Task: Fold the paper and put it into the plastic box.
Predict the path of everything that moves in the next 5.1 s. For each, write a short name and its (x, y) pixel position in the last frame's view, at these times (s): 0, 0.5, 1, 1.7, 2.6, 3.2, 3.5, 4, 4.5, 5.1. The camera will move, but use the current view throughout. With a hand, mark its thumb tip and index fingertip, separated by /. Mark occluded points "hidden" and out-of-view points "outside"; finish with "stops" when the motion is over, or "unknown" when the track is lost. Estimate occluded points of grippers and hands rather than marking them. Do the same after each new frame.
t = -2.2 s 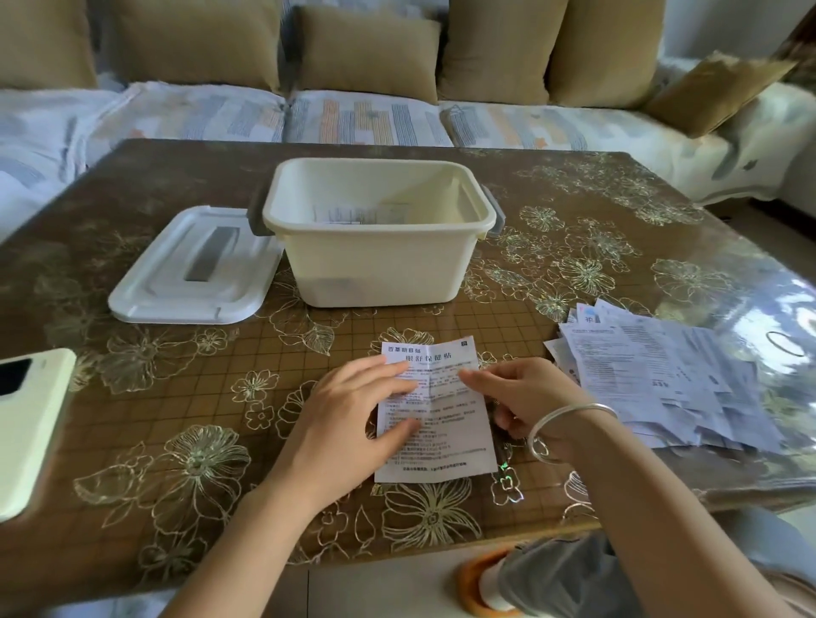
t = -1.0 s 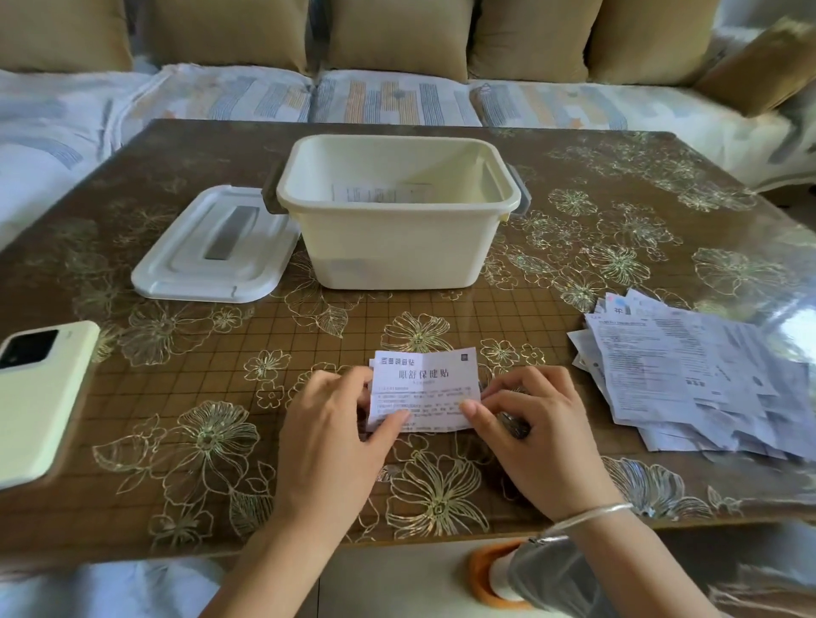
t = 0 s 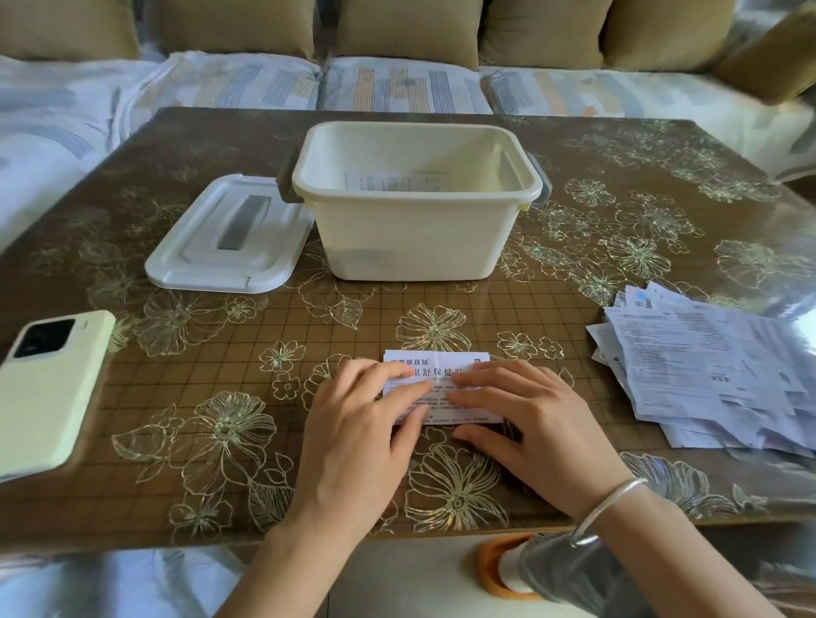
printed leaflet with bold heading: (439, 386) (439, 377) (450, 404) (444, 404) (439, 404) (413, 395) (412, 401) (412, 401) (399, 193) (365, 203)
left hand: (421, 402)/(425, 379) (427, 419)/(429, 388) (432, 418)/(430, 422) (419, 395)/(413, 382) (440, 410)/(437, 387) (436, 416)/(426, 374) (398, 389)/(408, 358) (422, 405)/(409, 378) (377, 188)/(373, 177) (321, 144)/(328, 149)
right hand: (454, 426)/(449, 396) (467, 403)/(460, 400) (479, 418)/(473, 425) (464, 393)/(474, 385) (441, 404)/(478, 392) (458, 431)/(427, 416) (452, 438)/(422, 418) (404, 397)/(408, 364) (408, 193)/(407, 188) (375, 192)/(372, 191)

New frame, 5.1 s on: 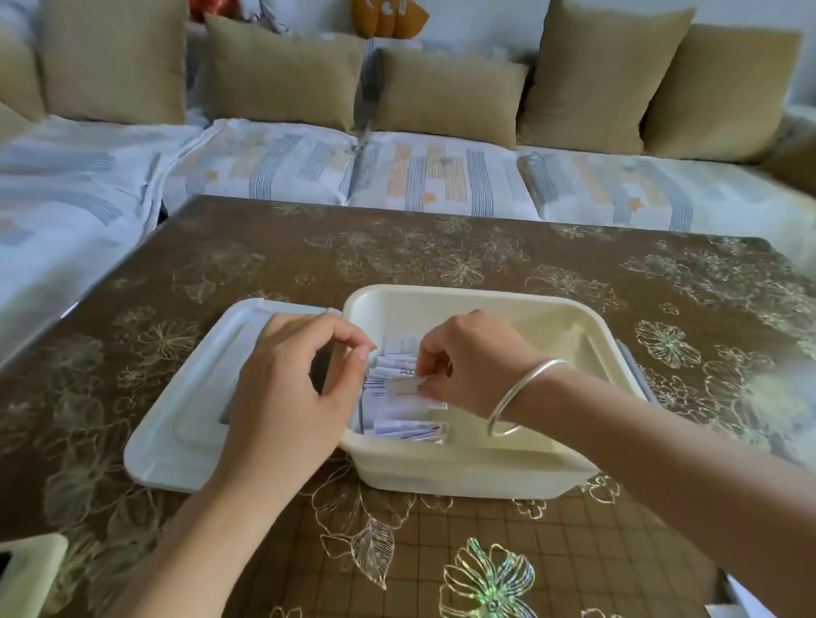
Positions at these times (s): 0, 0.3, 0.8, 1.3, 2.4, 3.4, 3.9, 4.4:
printed leaflet with bold heading: (408, 392) (384, 405) (384, 405) hidden hidden hidden hidden hidden
left hand: (362, 346)/(370, 347) (360, 349)/(369, 351) (360, 347)/(369, 351) (389, 342)/(399, 346) outside outside outside outside
right hand: (421, 380)/(418, 375) (398, 389)/(398, 379) (398, 382)/(398, 386) (453, 360)/(458, 363) outside/(590, 602) outside outside outside

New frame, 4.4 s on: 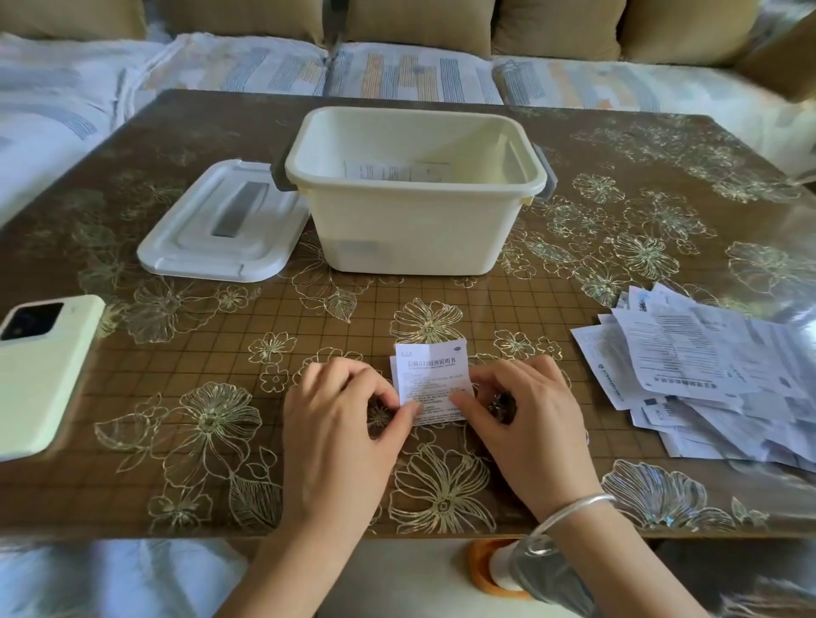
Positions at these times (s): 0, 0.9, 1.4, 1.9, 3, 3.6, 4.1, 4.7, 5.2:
narrow printed leaflet: (432, 380) (431, 381) (435, 402) (433, 401) (414, 314) (381, 161) (383, 192) (353, 212) (352, 213)
left hand: (419, 403)/(393, 405) (440, 416)/(418, 389) (422, 404)/(414, 403) (416, 415)/(413, 391) (410, 304)/(402, 308) (303, 108)/(313, 107) (300, 125)/(315, 121) stops
right hand: (450, 394)/(463, 385) (453, 401)/(457, 394) (461, 393)/(458, 379) (442, 391)/(454, 380) (426, 304)/(428, 304) (385, 142)/(380, 144) (398, 181)/(392, 181) (364, 204)/(360, 192) (350, 207)/(404, 220)

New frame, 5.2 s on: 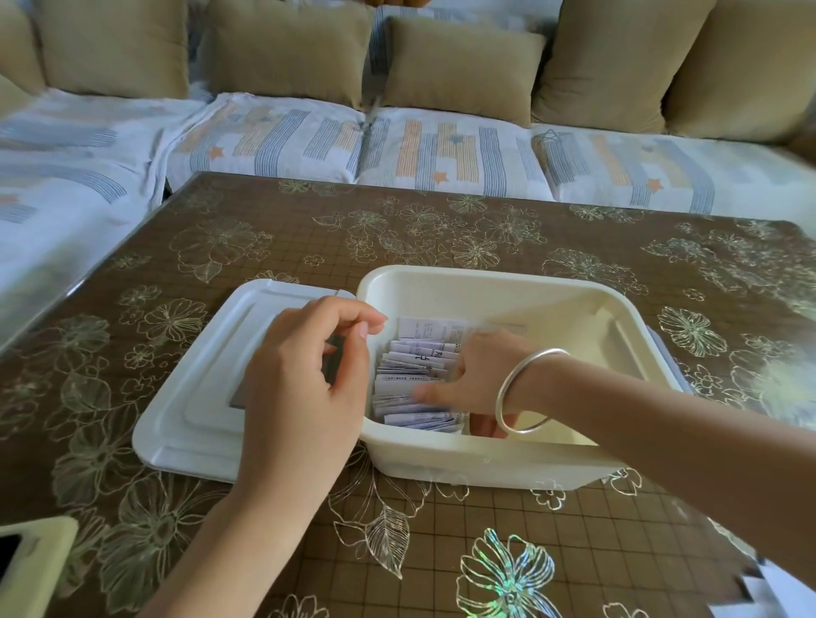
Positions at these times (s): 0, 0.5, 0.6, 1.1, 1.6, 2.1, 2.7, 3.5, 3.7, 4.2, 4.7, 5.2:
left hand: (359, 323)/(379, 316) (358, 322)/(378, 318) (361, 317)/(384, 317) outside outside outside outside outside outside outside outside outside
right hand: (405, 387)/(471, 403) (425, 377)/(449, 408) (427, 370)/(451, 405) outside/(795, 588) outside outside/(638, 601) outside outside outside outside outside outside

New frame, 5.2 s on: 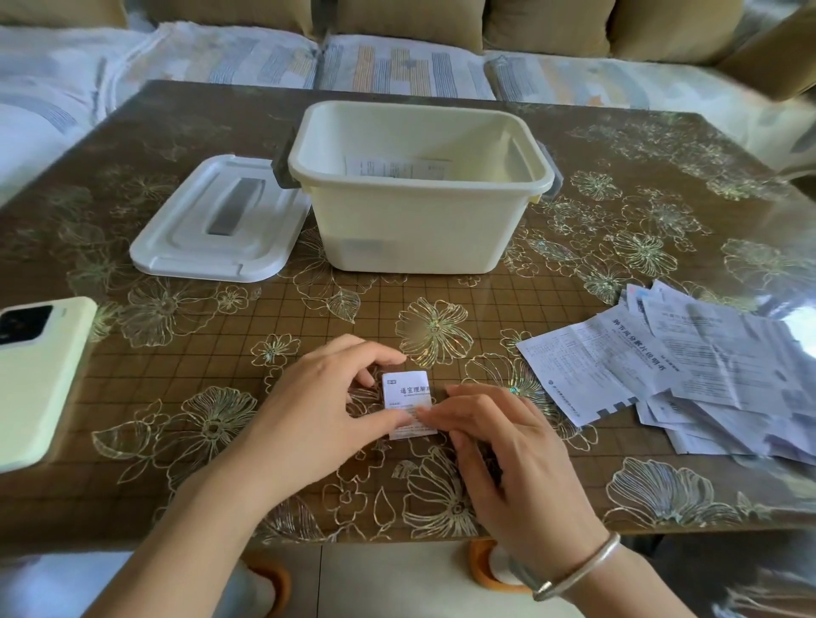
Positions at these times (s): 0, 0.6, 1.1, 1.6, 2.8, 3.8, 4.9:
small printed leaflet: (407, 401) (408, 402) (404, 207) (385, 184) hidden hidden hidden
leaflet with black edge marks: (595, 362) (595, 362) (595, 362) (595, 362) (595, 362) (555, 355) (439, 386)
left hand: (418, 417)/(419, 356) (415, 401)/(411, 376) (414, 197)/(405, 203) (334, 133)/(338, 127) (340, 81)/(348, 75) (531, 427)/(553, 391) (425, 406)/(417, 407)
right hand: (458, 424)/(432, 408) (405, 419)/(423, 381) (413, 202)/(416, 197) (378, 160)/(378, 163) (402, 123)/(398, 127) (595, 337)/(610, 328) (477, 414)/(495, 413)

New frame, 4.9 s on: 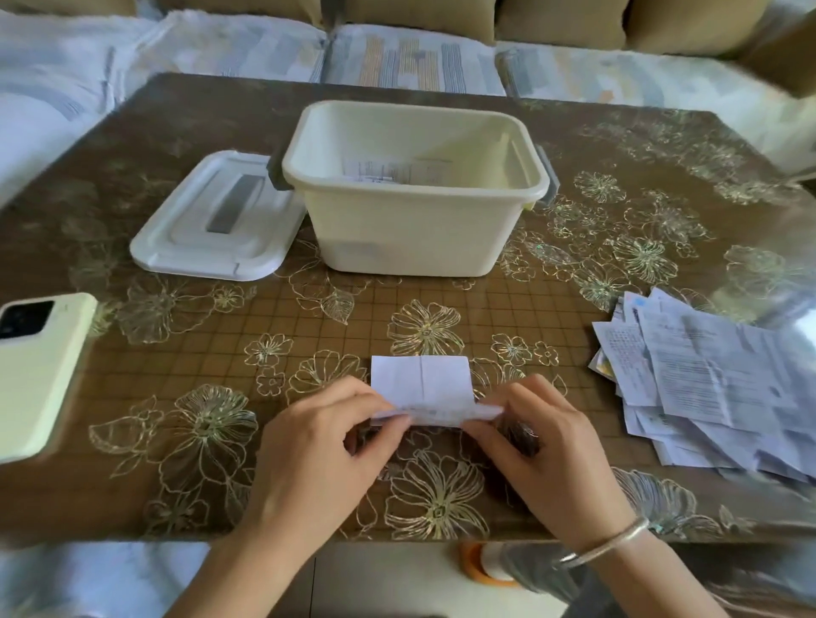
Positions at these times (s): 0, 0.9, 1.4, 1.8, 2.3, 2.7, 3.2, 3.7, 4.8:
leaflet with black edge marks: (428, 390) (423, 387) (422, 388) (420, 390) (397, 383) (389, 389) (389, 390) stops
left hand: (410, 412)/(404, 412) (395, 397)/(399, 371) (412, 399)/(414, 366) (428, 409)/(424, 362) (423, 411)/(406, 369) (363, 383)/(403, 344) (380, 392)/(403, 335) (384, 406)/(395, 360) (388, 413)/(395, 356)
right hand: (461, 421)/(480, 421) (435, 393)/(470, 351) (432, 396)/(460, 393) (472, 367)/(476, 359) (445, 422)/(409, 394) (440, 444)/(397, 407) (440, 443)/(397, 408) (434, 429)/(400, 395) (455, 395)/(428, 378)

